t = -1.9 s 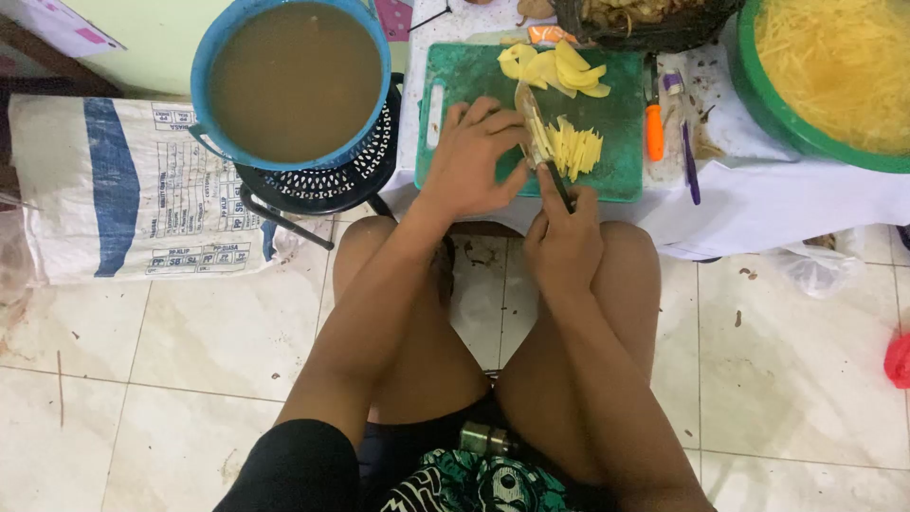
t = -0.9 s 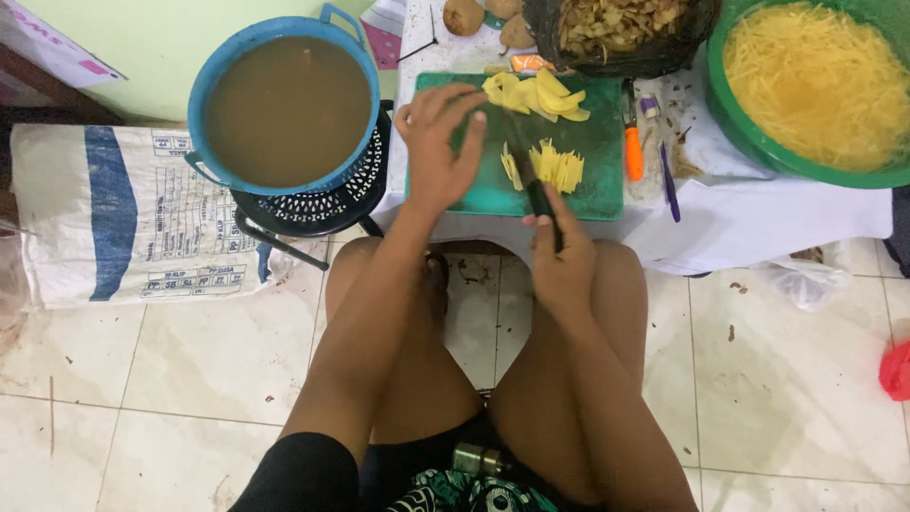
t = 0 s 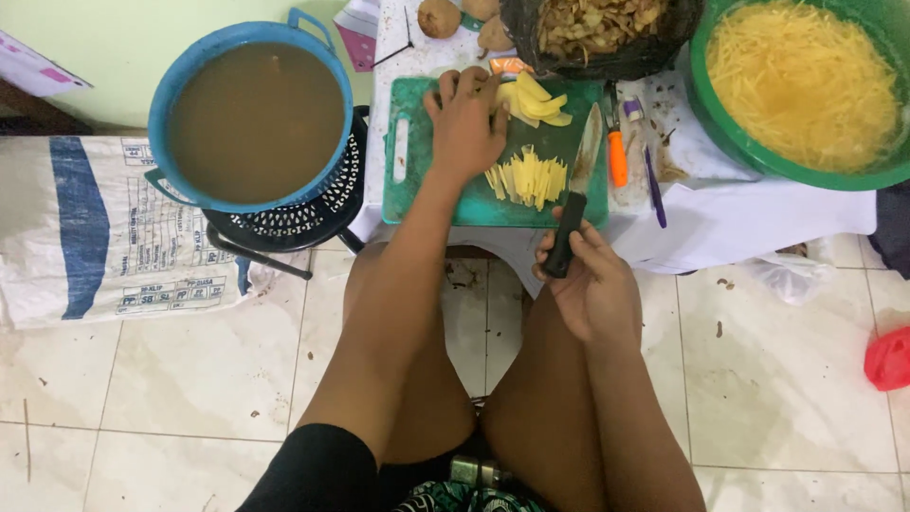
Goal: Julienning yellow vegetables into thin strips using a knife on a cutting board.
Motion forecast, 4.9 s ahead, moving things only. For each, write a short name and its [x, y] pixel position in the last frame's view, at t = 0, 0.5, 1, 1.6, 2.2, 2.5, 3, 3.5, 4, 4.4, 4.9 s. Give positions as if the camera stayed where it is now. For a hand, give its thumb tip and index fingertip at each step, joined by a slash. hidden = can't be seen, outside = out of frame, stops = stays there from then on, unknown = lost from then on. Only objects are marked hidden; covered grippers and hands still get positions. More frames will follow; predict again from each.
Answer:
black-handled kitchen knife: [577, 188] [568, 189] [567, 190] [497, 205] [493, 210] [485, 216] [480, 216] [468, 197] [494, 208] [471, 213] [466, 201]
thin yellow potato slice: hidden [494, 96] [488, 105] [458, 177] [464, 189] [468, 191] [465, 191] [460, 188] stops
left hand: [502, 105]/[497, 75] [495, 110]/[497, 86] [483, 117]/[476, 115] [443, 178]/[439, 173] [451, 188]/[458, 187] [457, 193]/[460, 189] [455, 193]/[456, 190] stops
right hand: [577, 236]/[559, 210] [568, 238]/[549, 215] [567, 237]/[550, 217] [519, 251]/[507, 240] [513, 251]/[513, 215] [505, 259]/[493, 216] [497, 260]/[482, 217] [485, 243]/[475, 197] [507, 250]/[499, 208] [489, 258]/[474, 217] [479, 244]/[469, 197]

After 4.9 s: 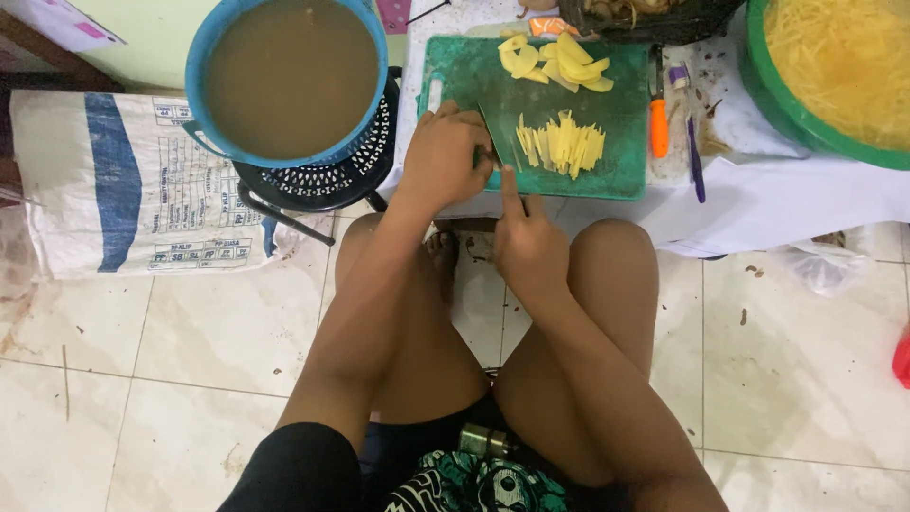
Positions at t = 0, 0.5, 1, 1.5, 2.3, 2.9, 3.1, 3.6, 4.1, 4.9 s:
left hand: [487, 160]/[486, 158] [485, 161]/[482, 161] [485, 164]/[482, 159] [485, 165]/[481, 162] [483, 163]/[482, 159] [483, 162]/[478, 161] [478, 164]/[477, 162] [483, 166]/[478, 162] [472, 156]/[468, 153] [470, 162]/[473, 161]
right hand: [511, 212]/[506, 162] [517, 224]/[510, 179] [518, 234]/[509, 186] [522, 215]/[520, 168] [512, 227]/[505, 183] [517, 221]/[513, 176] [513, 225]/[506, 180] [505, 220]/[499, 171] [515, 228]/[510, 182] [506, 227]/[506, 178]

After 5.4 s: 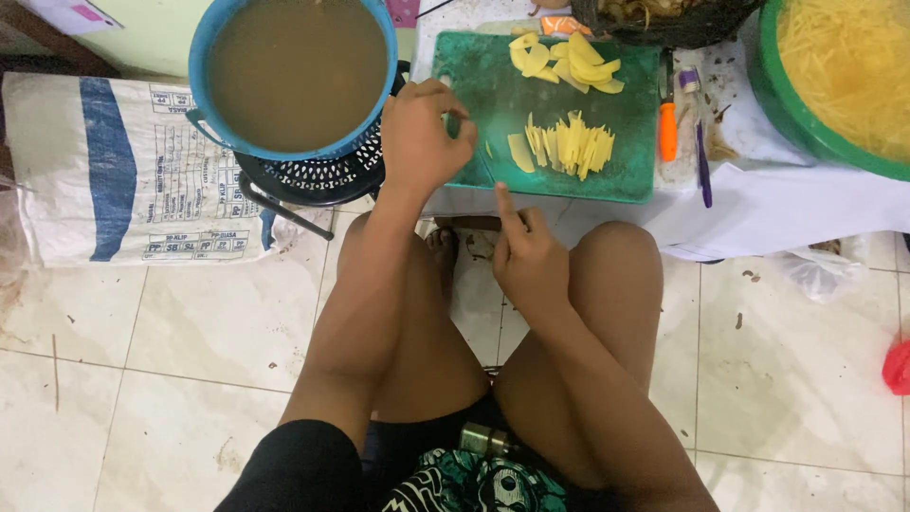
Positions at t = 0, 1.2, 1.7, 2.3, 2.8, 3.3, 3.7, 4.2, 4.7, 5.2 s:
black-handled kitchen knife: [496, 182] [558, 171] [560, 177] [579, 163] [586, 159] [541, 176] [525, 177] stops
thin yellow potato slice: [535, 60] [535, 60] [535, 60] [535, 60] [503, 82] [472, 103] [517, 138] [500, 139] [508, 157] [507, 154]
left hand: [461, 128]/[461, 124] [555, 157]/[546, 147] [581, 155]/[569, 154] [519, 94]/[524, 66] [522, 66]/[529, 51] [446, 107]/[451, 98] [498, 154]/[492, 137] [496, 157]/[492, 143] [497, 159]/[500, 152] [500, 156]/[500, 152]
right hand: [512, 232]/[501, 185] [566, 218]/[553, 178] [566, 219]/[554, 185] [581, 205]/[595, 169] [586, 202]/[601, 166] [553, 210]/[558, 176] [537, 217]/[539, 179] [532, 216]/[536, 179] [528, 217]/[531, 177] [530, 218]/[526, 178]

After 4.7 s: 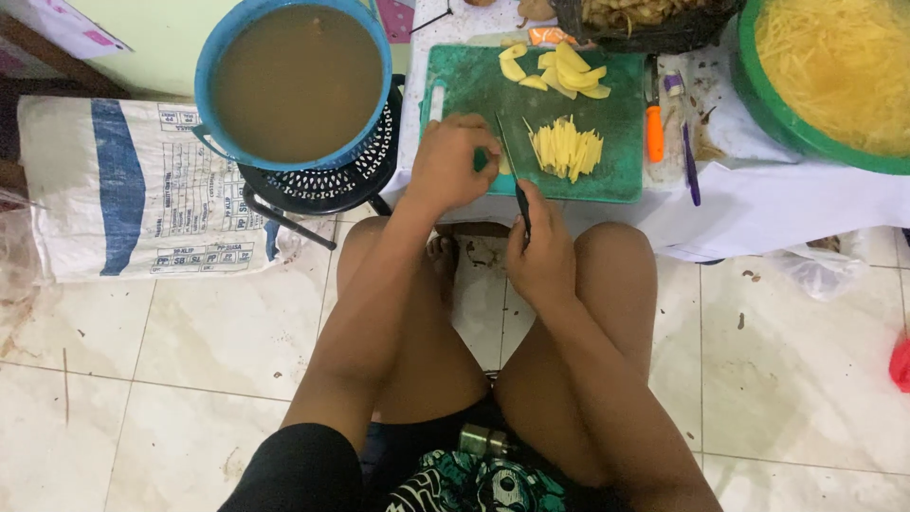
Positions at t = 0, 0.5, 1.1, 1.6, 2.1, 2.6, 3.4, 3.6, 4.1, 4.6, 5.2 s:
black-handled kitchen knife: [515, 179] [513, 178] [508, 168] [520, 176] [510, 178] [522, 161] [502, 162] [511, 161] [504, 178] [499, 159] [500, 177]
right hand: [523, 217]/[524, 179] [525, 219]/[519, 180] [517, 210]/[514, 165] [530, 221]/[528, 181] [520, 220]/[515, 179] [525, 201]/[525, 158] [512, 207]/[512, 160] [513, 206]/[519, 160] [512, 221]/[511, 180] [506, 199]/[507, 153] [508, 221]/[507, 178]

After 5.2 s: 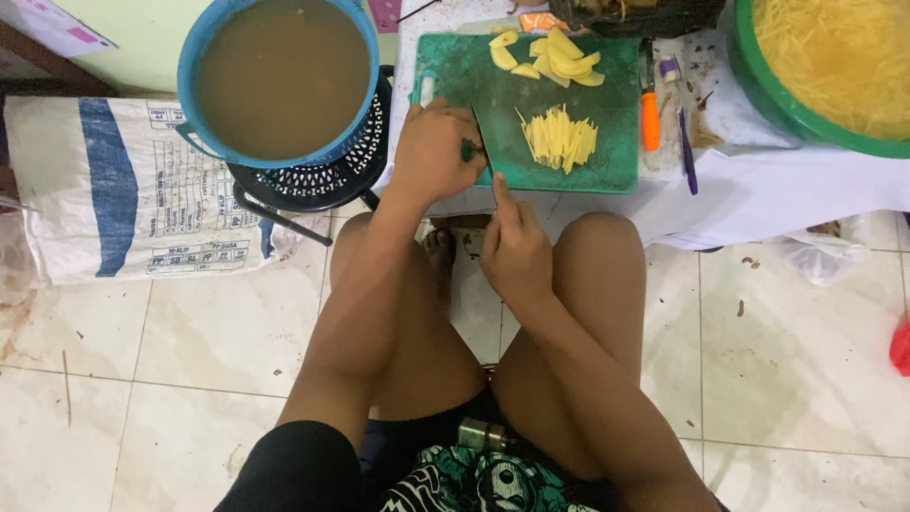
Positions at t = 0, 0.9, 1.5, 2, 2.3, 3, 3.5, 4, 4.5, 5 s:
black-handled kitchen knife: [492, 171] [479, 172] [537, 151] [539, 157] [567, 146] [603, 141] [573, 142] [502, 174] [497, 174] [495, 180]
thin yellow potato slice: hidden hidden hidden hidden hidden hidden [510, 84] [482, 149] stops
left hand: [477, 157]/[475, 153] [449, 125]/[445, 119] [528, 156]/[530, 143] [553, 145]/[549, 146] [513, 90]/[523, 67] [541, 76]/[557, 61] [504, 99]/[501, 94] [469, 151]/[471, 143] [479, 159]/[478, 158] [478, 156]/[477, 155]
right hand: [501, 215]/[498, 172] [492, 213]/[489, 174] [546, 216]/[532, 168] [542, 205]/[534, 174] [562, 200]/[583, 158] [591, 194]/[620, 154] [566, 197]/[590, 154] [516, 209]/[513, 170] [509, 213]/[504, 169] [507, 224]/[500, 181]

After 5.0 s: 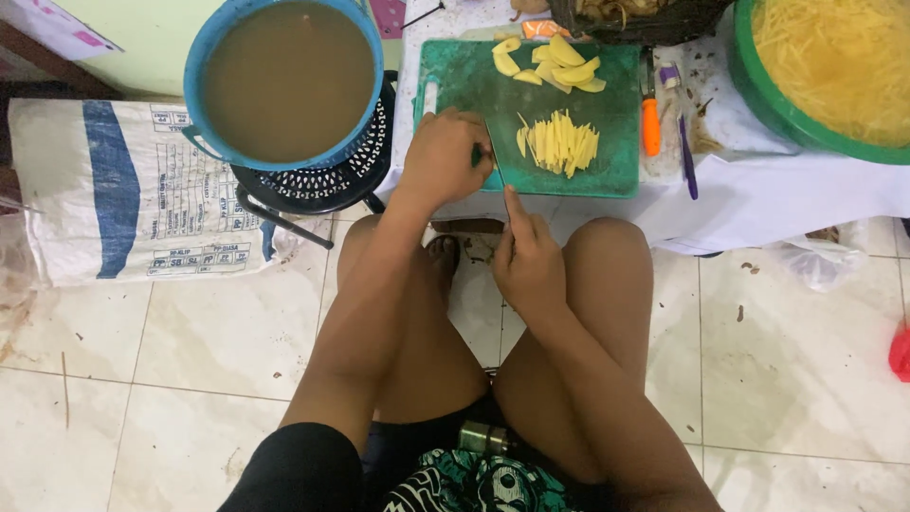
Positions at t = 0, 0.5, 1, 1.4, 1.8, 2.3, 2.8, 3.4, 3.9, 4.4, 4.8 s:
black-handled kitchen knife: [503, 183] [503, 167] [498, 171] [494, 162] [507, 168] [499, 178] [497, 158] [497, 176] [490, 156] [495, 174] [524, 165]
left hand: [485, 159]/[484, 158] [483, 161]/[483, 158] [486, 163]/[481, 159] [486, 164]/[482, 159] [482, 162]/[479, 162] [486, 165]/[482, 161] [486, 165]/[480, 159] [481, 162]/[477, 155] [481, 160]/[479, 156] [466, 152]/[463, 149] [468, 140]/[473, 121]
right hand: [514, 227]/[509, 184] [511, 207]/[509, 164] [506, 216]/[504, 174] [502, 208]/[500, 163] [511, 213]/[512, 171] [508, 222]/[504, 180] [504, 201]/[506, 158] [503, 220]/[503, 180] [498, 196]/[497, 153] [502, 220]/[507, 179] [526, 214]/[530, 171]

